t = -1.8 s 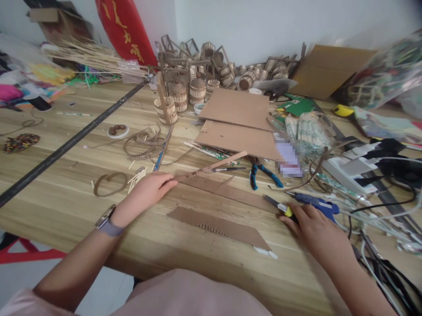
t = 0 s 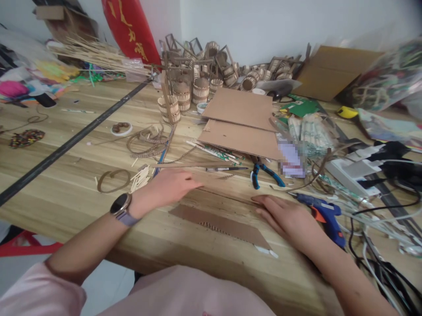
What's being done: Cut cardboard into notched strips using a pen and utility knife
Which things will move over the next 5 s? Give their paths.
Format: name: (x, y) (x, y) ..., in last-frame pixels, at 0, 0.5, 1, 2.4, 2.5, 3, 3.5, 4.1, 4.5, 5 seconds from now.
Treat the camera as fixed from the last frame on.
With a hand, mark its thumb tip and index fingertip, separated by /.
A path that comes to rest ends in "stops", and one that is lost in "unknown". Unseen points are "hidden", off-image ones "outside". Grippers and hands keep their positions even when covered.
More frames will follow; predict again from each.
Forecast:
straight cardboard strip with printed white back: (226, 190) (224, 223) (221, 219) (221, 219) (221, 220) (224, 217) (231, 188) (238, 181) (223, 208) (220, 206)
brown cardboard strip with slanted ends: (220, 225) (220, 225) (220, 225) (220, 225) (220, 225) (219, 230) (223, 217) (221, 213) stops
left hand: (188, 185)/(200, 186) (186, 223)/(198, 208) (187, 215)/(198, 207) (177, 218)/(196, 207) (178, 218)/(196, 207) (188, 229)/(193, 224) (190, 210)/(191, 216) (194, 211)/(195, 212) (192, 204)/(192, 196) (186, 205)/(190, 202)
right hand: (259, 207)/(253, 202) (253, 240)/(249, 221) (254, 233)/(246, 214) (262, 236)/(250, 221) (261, 236)/(250, 220) (268, 233)/(249, 220) (277, 211)/(273, 210) (285, 211)/(277, 207) (262, 225)/(250, 215) (253, 221)/(249, 212)

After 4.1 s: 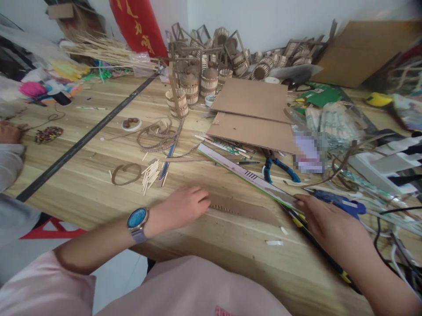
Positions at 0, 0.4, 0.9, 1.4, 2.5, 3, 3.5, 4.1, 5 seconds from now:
straight cardboard strip with printed white back: (249, 176) (233, 203) (230, 201) (233, 200) stops
left hand: (204, 205)/(204, 206) (201, 198)/(201, 190) (195, 199)/(199, 197) (197, 196)/(202, 194) (195, 198)/(202, 194) (200, 198)/(202, 198) (190, 194)/(208, 196) (191, 194)/(208, 196) (199, 195)/(196, 198)
right hand: (301, 207)/(291, 203) (275, 221)/(261, 211) (265, 217)/(260, 208) (271, 210)/(266, 200) (269, 202)/(264, 198) (271, 208)/(263, 198) (272, 207)/(261, 198) stops

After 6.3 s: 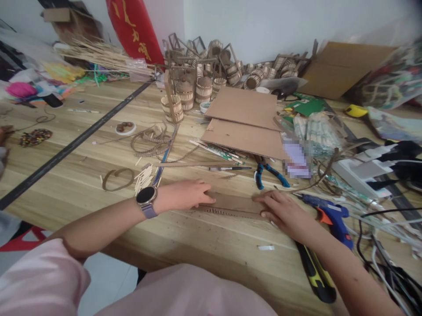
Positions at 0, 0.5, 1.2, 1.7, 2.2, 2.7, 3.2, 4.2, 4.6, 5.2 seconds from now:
clear pen with black grip: (226, 169) (226, 169) (226, 169) (226, 169) (226, 169) (226, 169) (226, 169) (226, 169) (225, 169) (301, 210)
left hand: (197, 198)/(214, 202) (198, 199)/(214, 203) (203, 195)/(210, 205) (206, 193)/(228, 207) (210, 194)/(232, 207) (209, 193)/(232, 208) (215, 194)/(241, 210) (221, 197)/(244, 210) (224, 200)/(244, 209) (224, 199)/(240, 206)
right hand: (262, 210)/(253, 203) (262, 210)/(252, 203) (262, 210)/(253, 202) (262, 210)/(253, 203) (264, 216)/(259, 208) (264, 216)/(264, 216) (272, 217)/(265, 212) (268, 209)/(264, 212) (241, 173)/(236, 173) (274, 207)/(276, 210)

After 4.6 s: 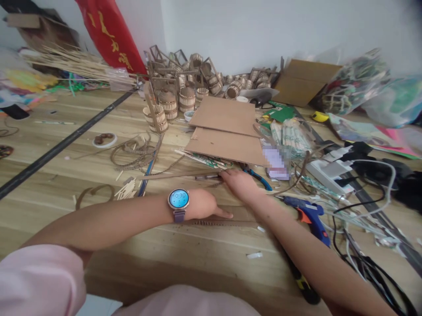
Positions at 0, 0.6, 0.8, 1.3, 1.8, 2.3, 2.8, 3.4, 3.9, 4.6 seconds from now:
clear pen with black grip: (211, 176) (281, 214) (263, 229) (249, 230) (312, 235) (276, 230) (287, 240) (211, 233) (275, 234) (197, 231)
right hand: (226, 179)/(222, 180) (258, 212)/(260, 215) (241, 224)/(240, 226) (230, 224)/(228, 225) (283, 226)/(283, 228) (253, 225)/(252, 227) (255, 229)/(254, 230) (195, 226)/(192, 228) (253, 228)/(253, 230) (182, 226)/(177, 225)

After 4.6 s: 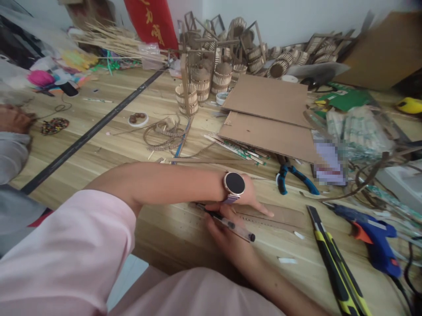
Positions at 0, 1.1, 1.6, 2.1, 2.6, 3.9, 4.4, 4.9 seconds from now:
straight cardboard strip with printed white back: (249, 212) (246, 209) (251, 212) (249, 211) (251, 212) (250, 187) stops
yellow and black utility knife: (334, 263) (334, 263) (334, 263) (334, 263) (334, 263) (352, 269) (322, 260) (307, 263)
clear pen with black grip: (228, 223) (276, 239) (240, 231) (223, 223) (376, 259) (256, 169) stops
left hand: (244, 204)/(267, 216) (233, 205)/(262, 208) (228, 199)/(266, 215) (247, 209)/(262, 210) (238, 203)/(265, 207) (231, 221)/(228, 210) (211, 221)/(213, 203) (207, 217)/(209, 204)
right hand: (210, 214)/(205, 213) (246, 223)/(246, 225) (219, 219)/(214, 218) (209, 215)/(203, 212) (324, 237)/(322, 235) (324, 248)/(336, 252) (310, 233)/(298, 240) (287, 233)/(288, 250)

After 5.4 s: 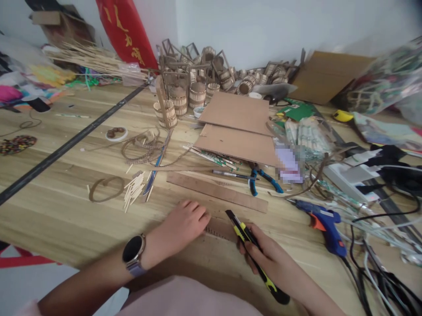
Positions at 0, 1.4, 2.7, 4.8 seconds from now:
yellow and black utility knife: (256, 256) (254, 249) (260, 237) (241, 224)
left hand: (202, 231)/(205, 219) (206, 224)/(206, 226) (210, 203)/(208, 208) unknown
right hand: (241, 240)/(242, 246) (240, 237)/(241, 238) (248, 216)/(245, 228) (225, 210)/(227, 214)

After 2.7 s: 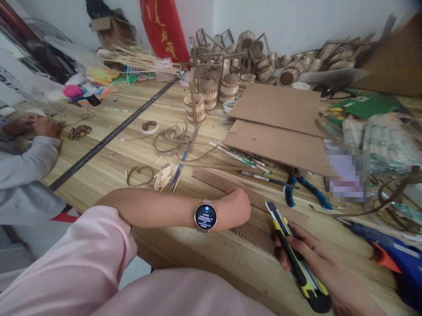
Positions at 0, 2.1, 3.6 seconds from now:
yellow and black utility knife: (297, 256) (274, 237) (310, 286)
right hand: (282, 229)/(276, 241) (257, 218)/(257, 222) (289, 277)/(284, 261)

